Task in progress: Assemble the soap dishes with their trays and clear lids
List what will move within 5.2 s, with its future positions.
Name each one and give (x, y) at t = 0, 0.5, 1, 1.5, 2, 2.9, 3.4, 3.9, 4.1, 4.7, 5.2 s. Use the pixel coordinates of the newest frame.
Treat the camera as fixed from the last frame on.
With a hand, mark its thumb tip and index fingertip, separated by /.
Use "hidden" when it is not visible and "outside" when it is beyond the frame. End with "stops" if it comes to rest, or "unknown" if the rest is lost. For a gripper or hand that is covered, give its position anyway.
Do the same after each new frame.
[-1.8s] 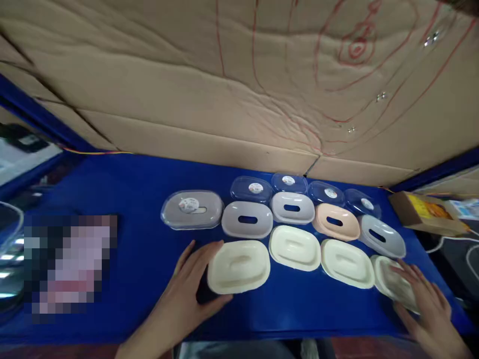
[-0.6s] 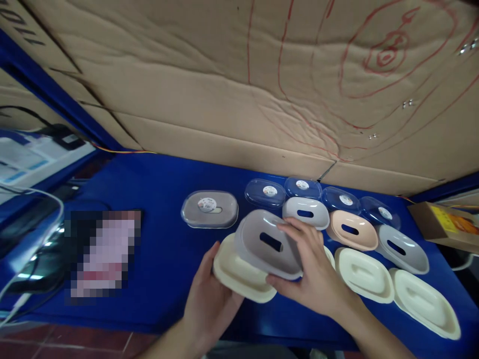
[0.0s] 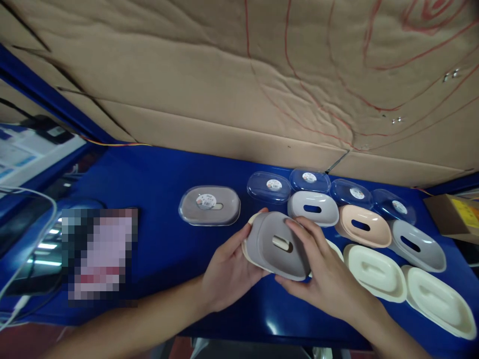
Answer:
assembled gray soap dish with clear lid: (210, 205) (210, 205) (210, 205) (210, 205) (210, 205) (207, 202) (208, 165) stops
cream soap dish base: (258, 244) (268, 247) (265, 237) (266, 239) (270, 249) (268, 213) (253, 179) (252, 174) stops
gray slotted soap tray: (278, 245) (267, 247) (265, 238) (265, 240) (270, 250) (269, 213) (252, 177) (252, 173) stops
clear lid with sticker: (269, 186) (269, 186) (266, 186) (285, 244) (275, 249) (271, 210) (253, 173) (253, 169) stops
cream soap dish base: (335, 253) (335, 253) (335, 253) (335, 253) (335, 253) (335, 253) (335, 253) (335, 253) (335, 253) (324, 261) (288, 252)
gray slotted soap tray: (313, 208) (313, 208) (313, 208) (313, 208) (313, 208) (313, 208) (313, 208) (313, 208) (313, 208) (313, 208) (309, 218)
left hand: (251, 223)/(268, 211) (257, 250)/(262, 221) (246, 234)/(262, 221) (244, 221)/(266, 224) (255, 233)/(267, 231) (226, 232)/(219, 230) (225, 201)/(218, 183) (130, 251)/(113, 220) (133, 248)/(107, 216) (298, 295)/(308, 260) (262, 266)/(281, 225)
right hand: (281, 271)/(286, 222) (279, 270)/(276, 223) (269, 203)/(267, 169) (294, 269)/(285, 220) (285, 275)/(277, 232) (275, 233)/(271, 196) (252, 192)/(255, 159) (299, 234)/(301, 194) (324, 248)/(324, 214) (323, 236)/(314, 219) (309, 235)/(310, 204)

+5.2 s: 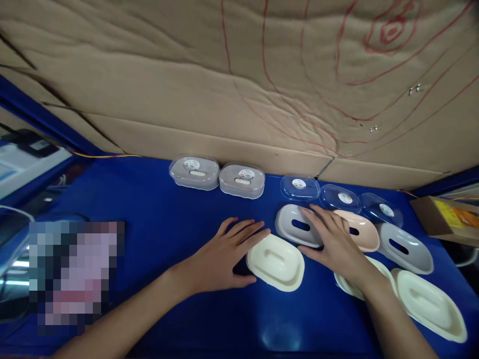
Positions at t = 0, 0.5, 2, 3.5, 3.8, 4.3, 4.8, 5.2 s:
cream soap dish base: (275, 262) (280, 260) (262, 246) (269, 261) (271, 255) (266, 250) (286, 198) (285, 193)
gray slotted soap tray: (299, 225) (305, 232) (263, 246) (269, 257) (272, 257) (266, 249) (286, 197) (286, 192)
clear lid with sticker: (299, 187) (299, 187) (296, 211) (271, 256) (273, 269) (268, 248) (287, 192) (286, 188)
left hand: (254, 278)/(271, 234) (272, 267)/(265, 217) (250, 234)/(261, 228) (252, 236)/(267, 232) (247, 256)/(267, 236) (257, 241)/(262, 227) (249, 225)/(252, 212) (258, 241)/(263, 238)
right hand: (301, 243)/(301, 210) (301, 253)/(311, 214) (295, 229)/(297, 203) (287, 266)/(290, 222) (298, 261)/(290, 230) (276, 284)/(282, 225) (288, 208)/(292, 179) (338, 219)/(333, 195)

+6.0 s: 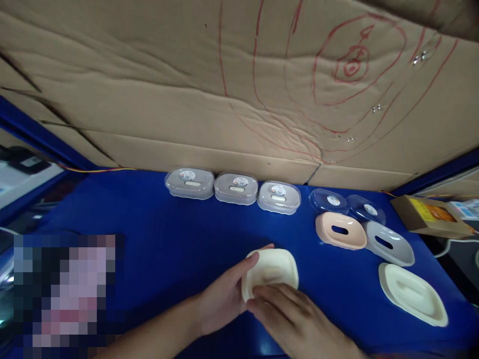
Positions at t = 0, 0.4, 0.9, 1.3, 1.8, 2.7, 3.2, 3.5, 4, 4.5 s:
cream soap dish base: (271, 275) (260, 260) (264, 251) (260, 241) (266, 256) (264, 247) (265, 252) (265, 254) (266, 255) (270, 258)
peach slotted soap tray: (341, 230) (337, 231) (317, 231) (271, 263) (268, 260) (264, 247) (265, 252) (265, 254) (265, 256) (268, 259)
clear lid with sticker: (329, 201) (329, 201) (329, 201) (329, 201) (329, 201) (328, 202) (326, 210) (308, 223) (304, 229) (275, 264)
left hand: (261, 253)/(277, 250) (246, 234)/(268, 240) (245, 234)/(264, 236) (251, 239)/(276, 244) (262, 259)/(273, 242) (246, 235)/(264, 236) (245, 234)/(267, 240) (247, 236)/(271, 242) (248, 237)/(272, 243) (254, 244)/(277, 245)
right hand: (264, 324)/(247, 307) (341, 238)/(338, 216) (322, 247)/(313, 221) (275, 300)/(275, 247) (272, 296)/(273, 242) (322, 217)/(328, 197) (322, 222)/(331, 197) (310, 235)/(312, 211) (304, 244)/(306, 213) (275, 303)/(275, 246)

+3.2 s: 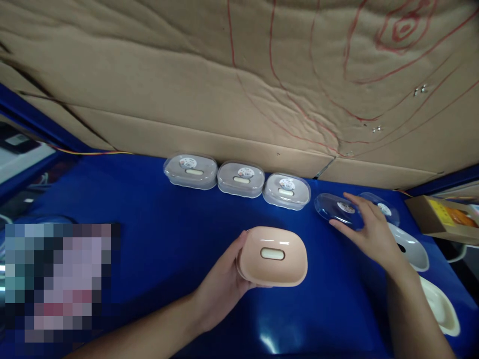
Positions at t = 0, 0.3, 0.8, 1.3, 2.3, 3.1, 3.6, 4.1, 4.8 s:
cream soap dish base: (272, 254) (272, 255) (273, 257) (279, 262) (278, 250) (328, 197) stops
peach slotted soap tray: (273, 256) (273, 257) (273, 259) (279, 265) (278, 253) (328, 195) stops
clear lid with sticker: (338, 208) (318, 222) (313, 228) (284, 267) (282, 261) (330, 191) stops
cream soap dish base: (439, 305) (439, 305) (439, 305) (439, 305) (439, 305) (439, 305) (439, 305) (409, 318) (299, 280)
left hand: (249, 231)/(273, 237) (251, 232)/(276, 239) (252, 234)/(277, 241) (259, 243)/(283, 244) (266, 277)/(271, 235) (285, 290)/(295, 289) (283, 300)/(292, 303) (279, 283)/(287, 287) (267, 250)/(277, 245)
right hand: (331, 221)/(343, 194) (318, 234)/(322, 209) (310, 242)/(314, 210) (279, 303)/(282, 246) (309, 258)/(290, 229) (342, 192)/(345, 189) unknown

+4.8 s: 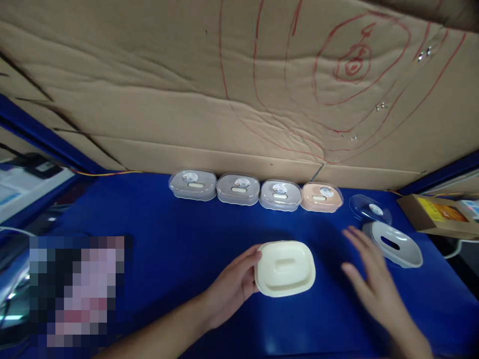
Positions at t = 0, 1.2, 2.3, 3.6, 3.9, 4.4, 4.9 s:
cream soap dish base: (284, 268) (273, 257) (270, 257) (268, 259) (266, 261) (249, 196) (235, 182)
gray slotted soap tray: (394, 244) (278, 260) (272, 260) (273, 265) (271, 265) (250, 194) (235, 181)
clear lid with sticker: (370, 209) (370, 209) (370, 225) (274, 262) (273, 263) (250, 190) (235, 177)
left hand: (264, 252)/(274, 248) (247, 235)/(266, 238) (250, 238)/(263, 240) (251, 241)/(270, 243) (248, 241)/(265, 241) (222, 218)/(248, 216) (231, 223)/(253, 225)
right hand: (341, 263)/(343, 233) (279, 286)/(283, 242) (363, 234)/(374, 221) (280, 305)/(280, 257) (275, 301)/(280, 253) (252, 215)/(258, 181) (236, 195)/(240, 168)

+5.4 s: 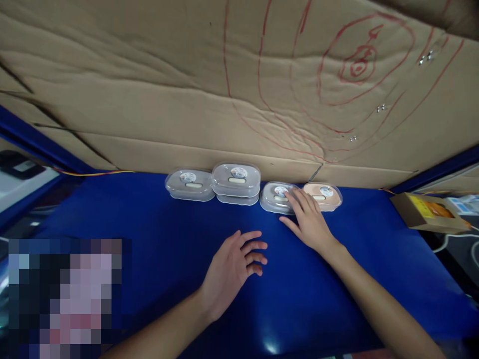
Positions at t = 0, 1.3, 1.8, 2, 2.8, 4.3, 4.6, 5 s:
cream soap dish base: (279, 199) (287, 289) (285, 270) (286, 270) (296, 327) (286, 262) stops
gray slotted soap tray: (278, 198) (292, 286) (288, 266) (288, 267) (291, 240) (282, 221) stops
clear lid with sticker: (279, 194) (287, 225) (280, 193) stops
cream soap dish base: (321, 198) (321, 198) (321, 198) (321, 198) (321, 198) hidden (328, 214) (331, 212)
peach slotted soap tray: (324, 197) (324, 197) (324, 197) (324, 197) (324, 197) (324, 197) (321, 210) (328, 210)
clear lid with sticker: (325, 193) (325, 193) (325, 193) (325, 193) (325, 193) (325, 193) (323, 204) (330, 201)
left hand: (243, 230)/(262, 235) (276, 331)/(292, 269) (278, 311)/(276, 249) (282, 318)/(272, 247) outside/(299, 314) (274, 279)/(280, 262) (276, 281)/(282, 264) (279, 285)/(288, 273)
right hand: (282, 217)/(284, 193) (286, 242)/(290, 219) (293, 321)/(275, 255) (290, 318)/(274, 264) (295, 265)/(288, 236) (318, 216)/(321, 192) (315, 219)/(319, 198) (322, 215)/(332, 191)

